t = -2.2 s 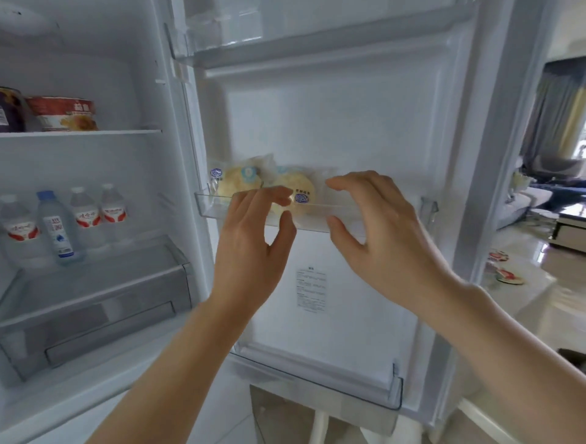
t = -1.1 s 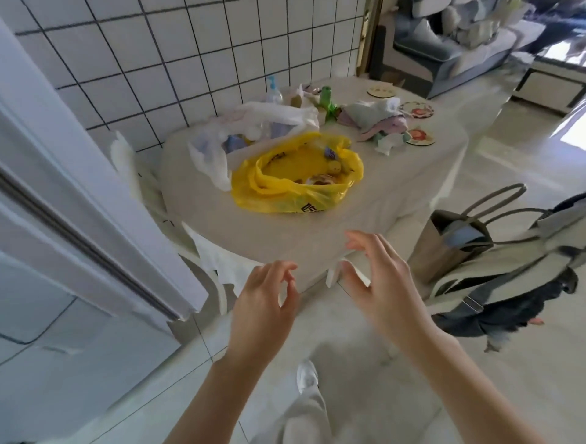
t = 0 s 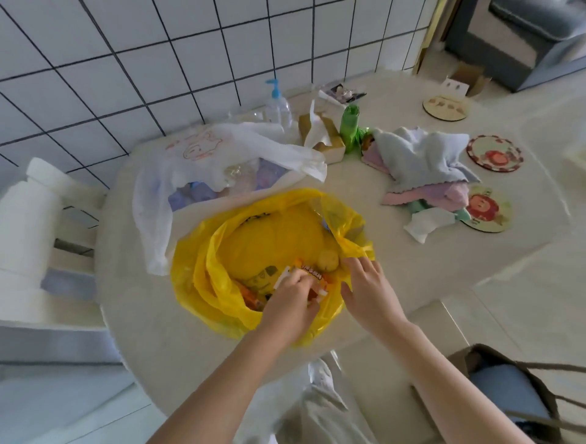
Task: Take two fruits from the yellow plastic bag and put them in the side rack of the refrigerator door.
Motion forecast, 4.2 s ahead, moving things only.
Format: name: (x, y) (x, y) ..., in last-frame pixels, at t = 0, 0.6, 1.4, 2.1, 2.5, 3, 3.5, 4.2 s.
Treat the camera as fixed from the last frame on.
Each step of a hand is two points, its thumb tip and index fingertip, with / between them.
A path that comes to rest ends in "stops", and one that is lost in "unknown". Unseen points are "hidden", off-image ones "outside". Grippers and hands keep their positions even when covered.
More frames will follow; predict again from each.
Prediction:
round yellow pear: (328, 261) (332, 257) (296, 240) (181, 337) outside hidden hidden hidden
yellow pear with stem: hidden hidden (334, 247) (229, 292) outside outside hidden hidden
yellow plastic bag: (270, 264) (277, 259) (288, 261) stops
left hand: (320, 297)/(321, 288) (329, 265)/(328, 239) (311, 239)/(295, 225) (205, 334)/(168, 320) outside unknown
right hand: (343, 287)/(346, 269) (343, 280)/(348, 256) (329, 258)/(327, 230) (220, 324)/(203, 283) outside unknown

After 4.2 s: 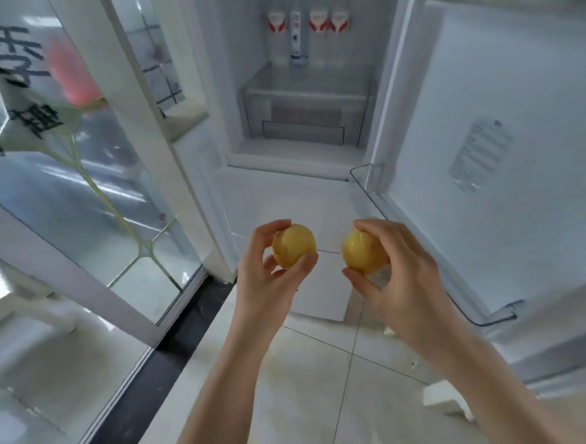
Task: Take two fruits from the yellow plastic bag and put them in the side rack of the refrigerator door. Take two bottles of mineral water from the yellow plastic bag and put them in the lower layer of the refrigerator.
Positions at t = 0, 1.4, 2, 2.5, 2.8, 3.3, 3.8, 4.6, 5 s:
round yellow pear: (294, 246) (391, 207) (376, 212) (375, 203) (375, 203) (375, 203) hidden hidden hidden
yellow pear with stem: (364, 251) (404, 224) (389, 222) (395, 214) (395, 214) (395, 214) hidden hidden hidden
left hand: (317, 255)/(296, 224) (383, 206)/(404, 195) (382, 190)/(393, 188) (354, 209)/(365, 205) (351, 293)/(357, 295) outside outside outside outside
right hand: (346, 273)/(357, 228) (385, 212)/(405, 201) (389, 198)/(404, 193) (366, 230)/(379, 219) (363, 306)/(376, 299) outside outside outside outside

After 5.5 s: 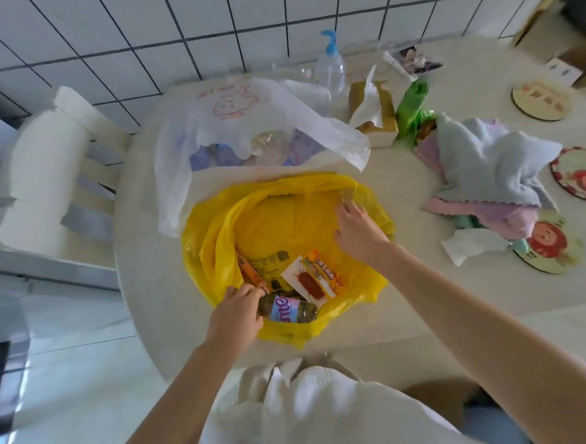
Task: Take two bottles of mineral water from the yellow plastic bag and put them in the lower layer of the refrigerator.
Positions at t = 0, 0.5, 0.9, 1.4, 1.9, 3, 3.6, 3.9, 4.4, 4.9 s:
purple-capped water bottle: (286, 309) (289, 311) (290, 303) (290, 231) (282, 241) (244, 232) outside outside outside outside
purple-capped water bottle: hidden hidden hidden (343, 224) (344, 223) (356, 247) outside outside outside outside
left hand: (265, 312)/(266, 286) (279, 322)/(292, 288) (286, 319)/(295, 279) (305, 254)/(281, 230) (272, 235)/(300, 211) (271, 254)/(245, 221) outside outside outside outside
right hand: (336, 228)/(337, 214) (361, 217)/(356, 187) (367, 206)/(363, 171) (356, 243)/(349, 210) (355, 241)/(347, 209) (329, 252)/(360, 225) outside/(314, 440) outside outside outside

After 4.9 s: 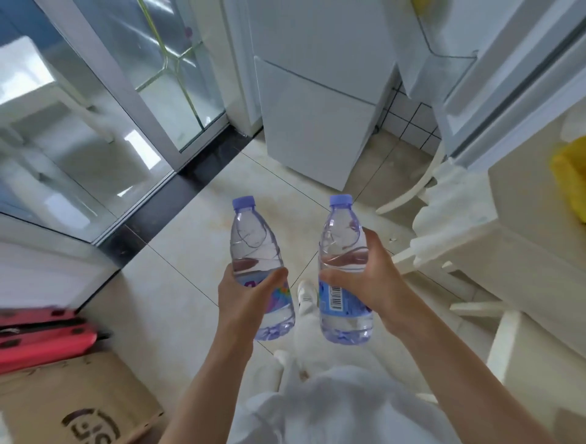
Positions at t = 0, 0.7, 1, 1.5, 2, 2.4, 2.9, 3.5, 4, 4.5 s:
purple-capped water bottle: (260, 270) (238, 64) (232, 1) outside outside outside outside outside outside outside
purple-capped water bottle: (344, 271) (288, 33) outside outside outside outside outside outside outside outside
left hand: (283, 270)/(262, 259) (263, 89)/(245, 82) (256, 35)/(241, 23) outside outside outside outside outside outside outside
right hand: (319, 271)/(344, 230) (278, 73)/(307, 46) (267, 18)/outside outside outside outside outside outside outside outside

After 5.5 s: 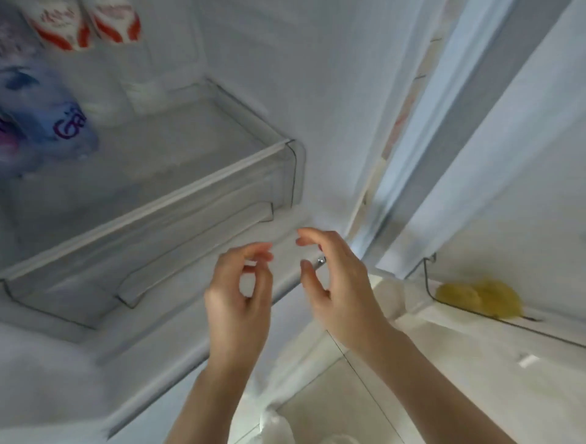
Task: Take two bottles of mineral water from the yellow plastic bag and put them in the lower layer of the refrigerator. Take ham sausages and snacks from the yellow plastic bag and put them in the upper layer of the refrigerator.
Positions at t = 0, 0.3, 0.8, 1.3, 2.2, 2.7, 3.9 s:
yellow plastic bag: hidden hidden hidden (543, 194) (543, 194) (543, 194) (519, 190)
left hand: (259, 264)/(271, 250) (366, 337)/(384, 323) outside outside outside outside (517, 209)/(497, 207)
right hand: (306, 262)/(301, 234) (422, 357)/(412, 321) outside outside outside outside (547, 208)/(535, 186)

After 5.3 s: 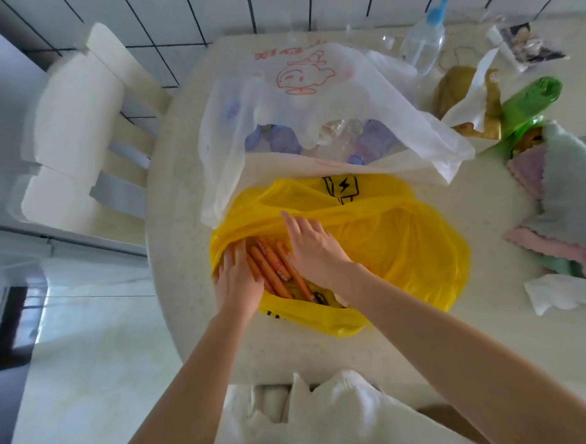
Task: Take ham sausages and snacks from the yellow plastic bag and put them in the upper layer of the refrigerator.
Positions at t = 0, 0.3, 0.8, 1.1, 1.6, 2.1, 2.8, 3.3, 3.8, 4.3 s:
bunch of orange ham sausages: (275, 268) (275, 268) (275, 268) (263, 245) (260, 236) (259, 240) (195, 236) (231, 401) outside outside
orange and white snack packets: (346, 295) (346, 295) (346, 295) (326, 264) (326, 267) (333, 256) (341, 298) (371, 421) outside outside
yellow plastic bag: (339, 252) (325, 249) stops
left hand: (256, 267)/(239, 234) (244, 270)/(219, 232) (261, 243)/(249, 247) (288, 250)/(251, 241) (286, 262)/(256, 224) (275, 243)/(251, 215) (200, 223)/(194, 220) (244, 413)/(241, 417) outside outside
right hand: (289, 246)/(285, 206) (288, 219)/(261, 190) (297, 220)/(284, 203) (323, 285)/(337, 257) (340, 290)/(339, 253) (343, 268)/(342, 250) (339, 324)/(340, 292) outside/(355, 412) outside outside

